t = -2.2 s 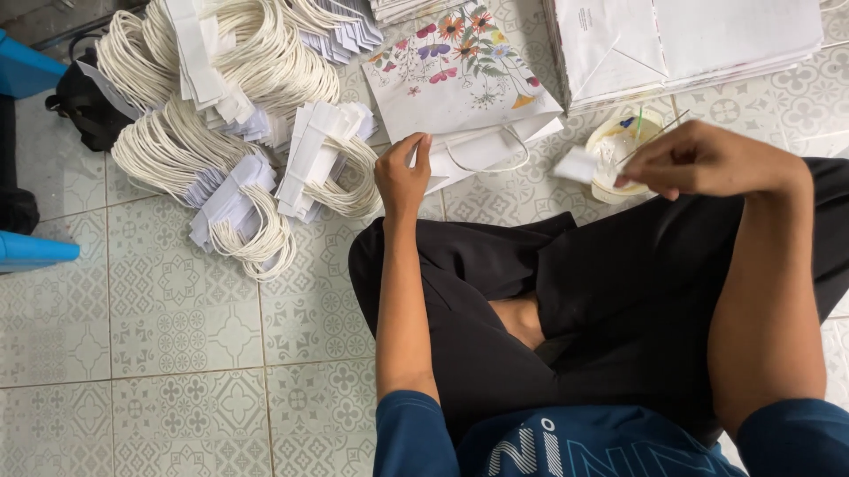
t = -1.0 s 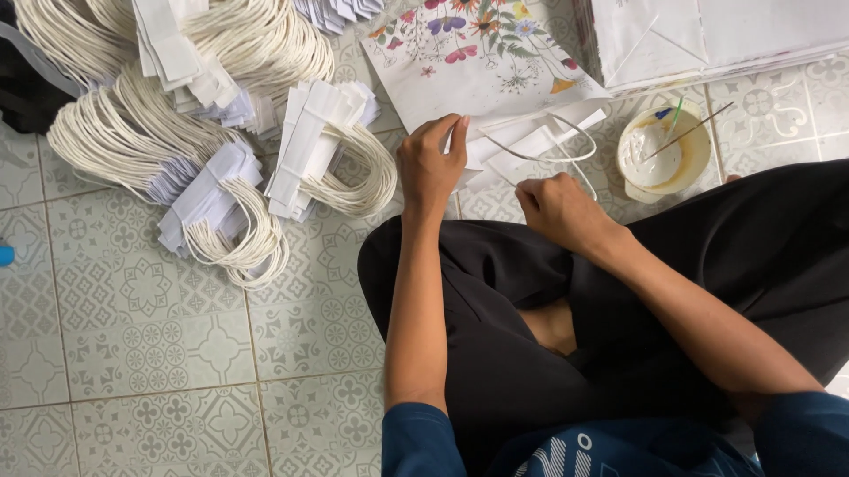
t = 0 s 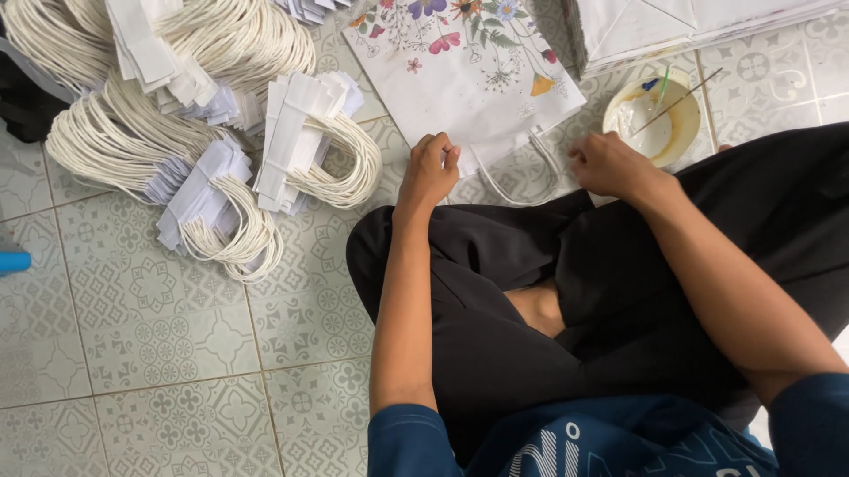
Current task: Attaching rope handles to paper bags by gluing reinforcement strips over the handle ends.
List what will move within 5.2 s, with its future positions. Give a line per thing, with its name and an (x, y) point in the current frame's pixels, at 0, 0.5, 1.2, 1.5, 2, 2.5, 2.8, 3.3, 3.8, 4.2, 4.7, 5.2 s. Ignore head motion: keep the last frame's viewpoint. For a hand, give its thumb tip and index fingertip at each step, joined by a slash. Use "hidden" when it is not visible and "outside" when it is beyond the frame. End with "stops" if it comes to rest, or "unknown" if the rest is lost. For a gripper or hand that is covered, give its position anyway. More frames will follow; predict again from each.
rope handle with paper strip: (504, 162) (508, 160) (510, 163) (510, 162) (513, 163) (514, 170) (513, 175) (513, 176) (505, 171) (500, 179) (501, 179) (539, 157)
left hand: (455, 150)/(447, 161) (456, 148)/(449, 159) (458, 154)/(453, 163) (458, 156)/(452, 164) (462, 161)/(456, 167) (464, 172)/(457, 169) (463, 169)/(459, 168) (461, 167)/(457, 171) (461, 161)/(455, 170) (464, 164)/(457, 175) (463, 167)/(459, 174) (469, 168)/(467, 161)
right hand: (576, 162)/(576, 167) (553, 168)/(558, 160) (554, 167)/(554, 164) (554, 166)/(554, 162) (553, 167)/(556, 160) (559, 164)/(560, 164) (551, 162)/(559, 161) (535, 168)/(546, 145) (503, 178)/(497, 173) (502, 173)/(496, 168) (505, 176)/(498, 169) (495, 184)/(483, 154)

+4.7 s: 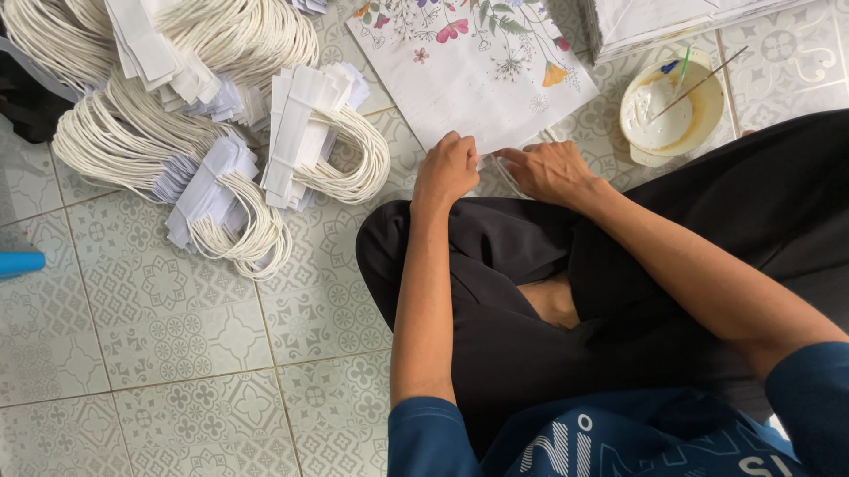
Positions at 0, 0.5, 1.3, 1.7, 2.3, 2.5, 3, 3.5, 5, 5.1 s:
floral paper bag: (471, 60) (470, 66) (470, 62) (469, 67) (467, 70) (466, 71) (465, 71) (465, 64) (465, 26) outside
rope handle with paper strip: (511, 170) (550, 147) (557, 157) (526, 178) (524, 172) (522, 172) (516, 172) (541, 161) hidden hidden
left hand: (472, 159)/(467, 166) (478, 160)/(476, 152) (471, 147)/(465, 147) (496, 177)/(471, 120) (483, 172)/(482, 142) (482, 172)/(483, 145) (478, 174)/(474, 146) (463, 162)/(465, 152) (462, 148)/(459, 136) (455, 158)/(444, 126)
right hand: (515, 167)/(508, 160) (504, 175)/(493, 145) (479, 183)/(471, 149) (553, 197)/(548, 177) (525, 202)/(541, 204) (524, 203)/(539, 207) (526, 208)/(516, 176) (473, 195)/(475, 146) (582, 74)/(580, 49) (600, 77)/(590, 65)

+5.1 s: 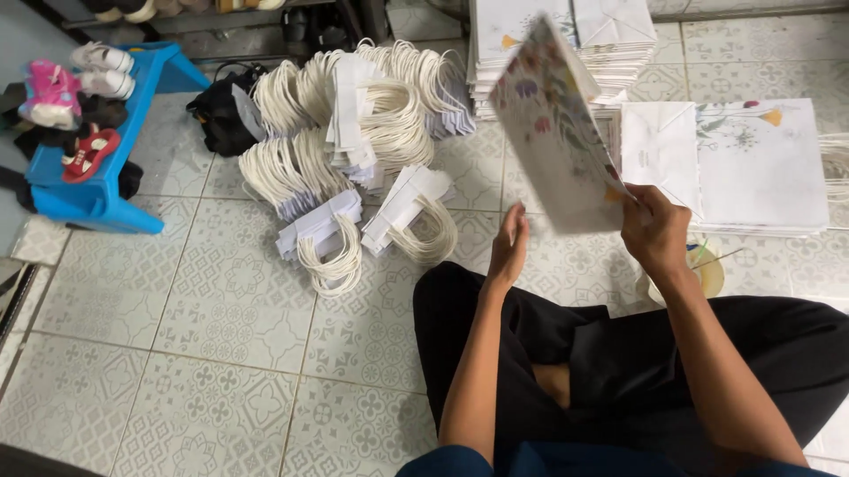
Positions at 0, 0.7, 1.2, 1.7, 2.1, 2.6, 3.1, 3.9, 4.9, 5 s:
floral paper bag: (557, 130) (663, 198) (732, 152) (719, 176) (719, 177) (730, 181) stops
rope handle with paper strip: hidden (813, 164) outside (844, 169) (833, 168) hidden hidden hidden hidden hidden
floral paper bag: (568, 20) (568, 20) (568, 20) (568, 20) (568, 20) (568, 20) (568, 20) (585, 30) (580, 185) (586, 210)
left hand: (524, 215)/(517, 205) (569, 246)/(550, 230) (650, 213)/(634, 184) (644, 232)/(616, 199) (641, 239)/(613, 202) (604, 264)/(599, 240) (568, 240)/(566, 232) (561, 231)/(559, 223) (469, 233)/(499, 207) (485, 232)/(503, 211)
right hand: (627, 200)/(622, 191) (762, 227)/(777, 213) (811, 220)/(844, 206) (771, 233)/(817, 225) (778, 233)/(818, 229) unknown

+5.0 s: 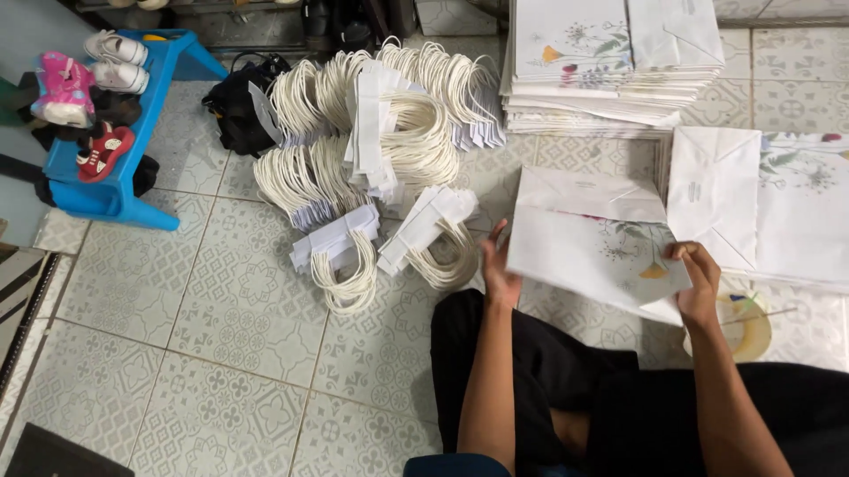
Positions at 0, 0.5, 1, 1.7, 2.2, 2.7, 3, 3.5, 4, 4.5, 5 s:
floral paper bag: (593, 238) (566, 236) (577, 223) (577, 223) (574, 212) stops
rope handle with paper strip: hidden hidden hidden hidden hidden hidden (423, 219) (421, 218) (425, 215) (470, 188) (546, 228)
rope handle with paper strip: hidden hidden hidden hidden hidden hidden hidden hidden hidden (465, 190) (542, 228)
left hand: (482, 246)/(504, 222) (534, 281)/(509, 258) (572, 334)/(554, 325) (555, 309)/(537, 289) (540, 298)/(527, 275) (512, 275)/(499, 267) (434, 251)/(420, 242) (423, 244)/(408, 239) (431, 245)/(412, 238) (429, 239)/(420, 236) (548, 284)/(529, 284)
right hand: (680, 256)/(672, 257) (625, 301)/(626, 272) (594, 350)/(590, 332) (592, 336)/(587, 314) (579, 316)/(583, 290) (504, 247)/(501, 241) (456, 220)/(458, 212) (448, 217)/(451, 209) (449, 210)/(454, 207) (500, 197)/(505, 197) (574, 241)/(581, 242)

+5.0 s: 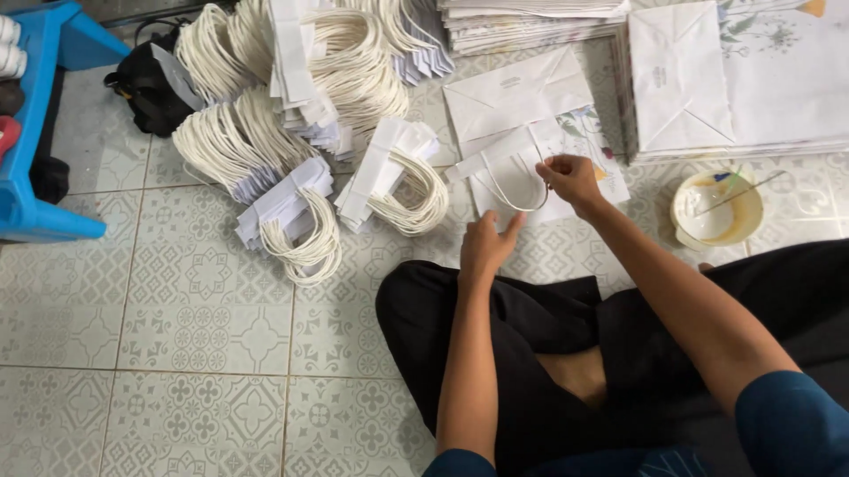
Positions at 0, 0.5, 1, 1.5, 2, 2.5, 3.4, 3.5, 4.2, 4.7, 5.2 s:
rope handle with paper strip: (505, 162) (564, 166) (590, 198) (583, 200) (595, 193) (638, 207) (600, 187) (607, 186) (615, 194) stops
thin wooden glue stick: (738, 193) (738, 193) (701, 206) (686, 207) (696, 192) (699, 199) (705, 191) (693, 183) (634, 181) (641, 178) (664, 177)
left hand: (520, 214)/(499, 221) (527, 167)/(551, 166) (562, 187)/(572, 188) (557, 192)/(564, 189) (572, 191)/(582, 186) (606, 208)/(620, 203) (570, 180)/(578, 182) (565, 180)/(583, 180) (580, 184)/(614, 182) stops
right hand: (537, 168)/(544, 169) (667, 186)/(665, 168) (716, 207)/(713, 190) (703, 204)/(700, 197) (722, 192)/(710, 188) (731, 201)/(712, 199) (735, 193)/(729, 192) (717, 188)/(714, 183) (654, 184)/(659, 179) (661, 183)/(664, 176) (687, 181)/(688, 173)

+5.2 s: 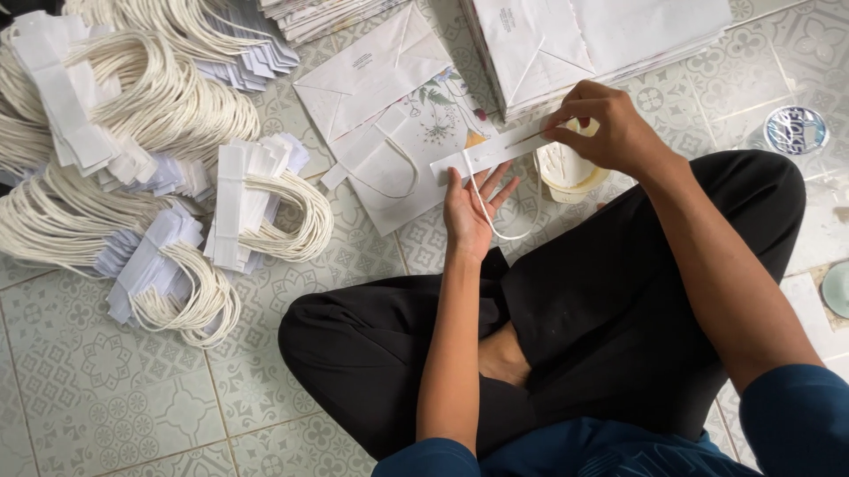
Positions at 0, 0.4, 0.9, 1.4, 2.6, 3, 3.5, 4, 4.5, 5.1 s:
rope handle with paper strip: (494, 162) (510, 156) (522, 153) (507, 154) (492, 154) (487, 153) (520, 156) (516, 153) (501, 149) (509, 152)
thin wooden glue stick: (531, 136) (603, 142) (579, 156) (594, 145) (544, 125) (586, 104) (588, 129) (595, 165) (585, 136) (567, 126)
left hand: (448, 167)/(482, 153) (460, 177)/(486, 157) (475, 179)/(499, 157) (456, 166)/(485, 148) (440, 160)/(487, 148) (438, 168)/(467, 146) (472, 179)/(487, 157) (471, 183)/(496, 157) (452, 163)/(468, 138) (456, 162)/(483, 142)
right hand: (554, 134)/(553, 126) (629, 143)/(616, 130) (595, 156)/(578, 155) (615, 142)/(603, 138) (557, 127)/(554, 118) (601, 108)/(600, 98) (605, 128)/(598, 126) (606, 165)/(599, 160) (607, 140)/(606, 134) (586, 134)/(587, 126)

